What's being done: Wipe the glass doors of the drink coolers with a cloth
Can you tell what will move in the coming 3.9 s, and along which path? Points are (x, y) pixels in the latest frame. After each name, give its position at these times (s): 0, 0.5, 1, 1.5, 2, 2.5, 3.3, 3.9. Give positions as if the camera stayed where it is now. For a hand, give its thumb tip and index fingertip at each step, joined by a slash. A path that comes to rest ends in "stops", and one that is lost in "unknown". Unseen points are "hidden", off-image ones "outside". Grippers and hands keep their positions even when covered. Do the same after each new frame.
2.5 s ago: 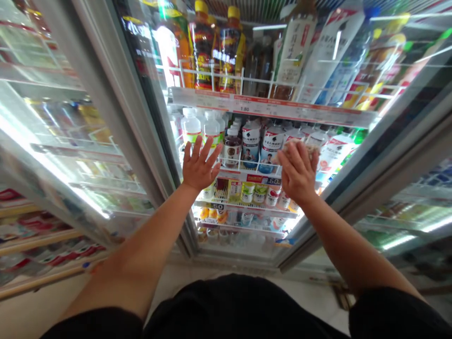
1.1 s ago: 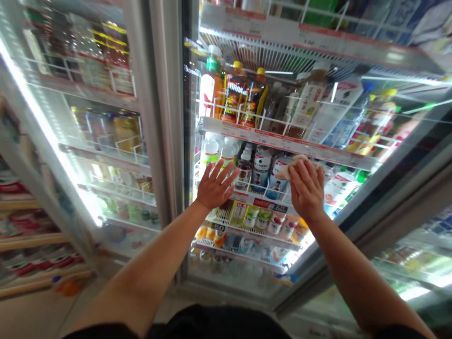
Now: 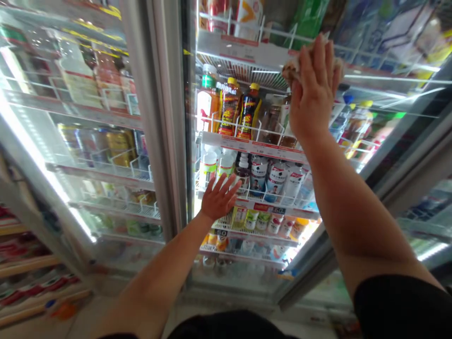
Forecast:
crumpled beige cloth: (309, 70) (280, 154) (298, 160) (335, 161) (318, 182) (296, 198) (285, 208) (284, 196)
right hand: (294, 84)/(299, 53) (273, 170)/(260, 158) (291, 173)/(293, 156) (325, 174)/(331, 158) (314, 195)/(315, 183) (292, 208)/(288, 197) (287, 221)/(275, 211) (278, 211)/(272, 200)

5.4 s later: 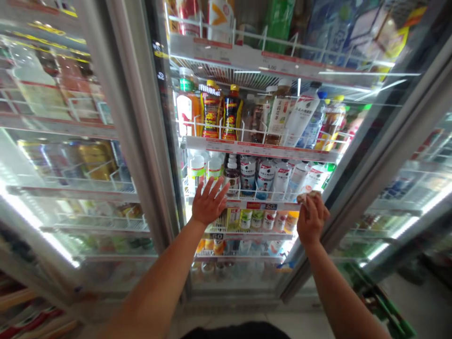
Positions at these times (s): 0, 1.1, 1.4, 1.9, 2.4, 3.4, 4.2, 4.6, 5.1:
crumpled beige cloth: (309, 199) (273, 207) (268, 200) (253, 212) (255, 213) (258, 220) (260, 189) (268, 168) (270, 180)
right hand: (304, 205)/(308, 195) (275, 213)/(267, 206) (269, 207)/(260, 199) (256, 215)/(245, 208) (259, 216)/(249, 208) (255, 225)/(245, 220) (256, 200)/(249, 192) (260, 185)/(256, 173) (263, 190)/(257, 182)

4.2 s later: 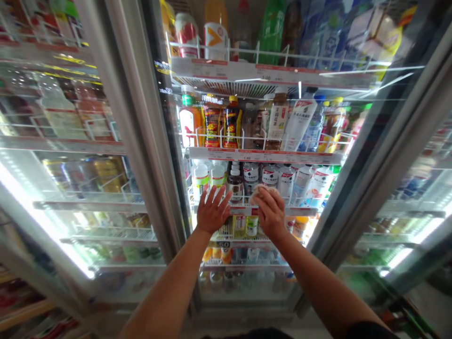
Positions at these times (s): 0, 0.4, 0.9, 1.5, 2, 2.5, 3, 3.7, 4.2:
crumpled beige cloth: (263, 195) (269, 174) (272, 186) (276, 196) (325, 160) (253, 188) (243, 205) (252, 193) (267, 204)
left hand: (228, 205)/(232, 193) (228, 205)/(231, 192) (228, 205)/(231, 193) (228, 205)/(230, 193) (227, 206)/(230, 193) (226, 205)/(230, 193) (248, 220)/(254, 206) (247, 198)/(259, 187) (266, 208)/(277, 199)
right hand: (260, 207)/(252, 198) (263, 191)/(258, 179) (267, 196)/(260, 189) (274, 201)/(266, 196) (315, 171)/(315, 161) (251, 201)/(240, 195) (271, 209)/(265, 197) (291, 204)/(296, 192) (292, 205)/(298, 191)

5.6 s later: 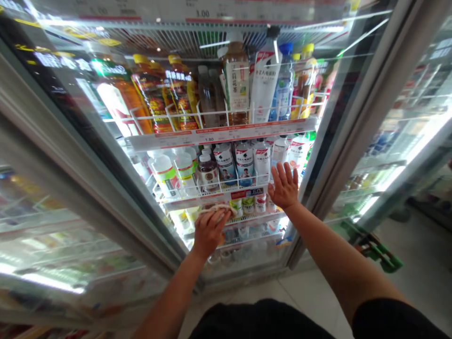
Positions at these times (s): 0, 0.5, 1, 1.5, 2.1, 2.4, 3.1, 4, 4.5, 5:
crumpled beige cloth: (218, 212) (220, 195) (230, 186) (232, 181) (217, 135) (242, 157) (209, 165) (200, 183) (210, 179) (233, 189)
left hand: (216, 215)/(225, 206) (219, 204)/(229, 191) (225, 195)/(236, 179) (229, 193)/(240, 180) (222, 162)/(227, 144) (240, 171)/(251, 156) (214, 185)/(218, 168) (203, 201)/(208, 188) (214, 196)/(220, 182) (226, 222)/(213, 196)
right hand: (269, 184)/(269, 168) (269, 184)/(269, 168) (269, 184)/(269, 168) (269, 184)/(270, 168) (270, 185)/(270, 168) (270, 184)/(272, 168) (270, 184)/(271, 168) (269, 184)/(272, 169) (269, 183)/(269, 168) (232, 208)/(223, 195)

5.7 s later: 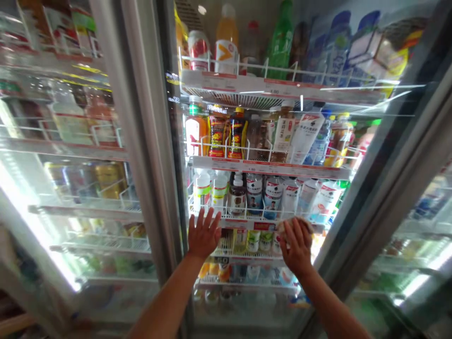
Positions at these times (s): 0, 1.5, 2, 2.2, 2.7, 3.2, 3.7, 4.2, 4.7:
crumpled beige cloth: (294, 229) (277, 231) (287, 224) (305, 210) (312, 222) (325, 218) (304, 222) (295, 226) (277, 237)
left hand: (218, 225)/(219, 214) (220, 229)/(224, 214) (219, 228)/(222, 213) (218, 226)/(221, 213) (242, 232)/(239, 219) stops
right hand: (284, 231)/(289, 219) (277, 235)/(274, 223) (284, 229)/(284, 216) (296, 220)/(306, 206) (309, 230)/(316, 220) (315, 228)/(327, 218) (306, 229)/(306, 220) (299, 235)/(300, 226) (280, 244)/(273, 235)

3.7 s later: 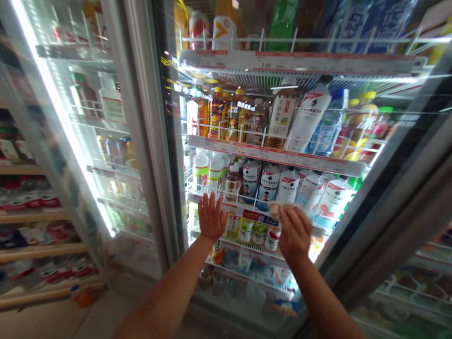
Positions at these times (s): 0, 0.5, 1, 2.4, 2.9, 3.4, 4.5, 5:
crumpled beige cloth: (284, 213) (276, 217) (256, 225) (286, 177) (267, 164) (264, 155) (322, 144) (287, 183)
left hand: (223, 213)/(220, 199) (224, 213)/(220, 199) (224, 213)/(220, 199) (234, 153)/(236, 131) (237, 141)/(239, 116) stops
right hand: (287, 222)/(284, 210) (280, 228)/(278, 216) (259, 233)/(251, 221) (293, 186)/(288, 172) (275, 169)/(260, 151) (268, 169)/(253, 153) (309, 166)/(308, 143) (303, 186)/(299, 170)

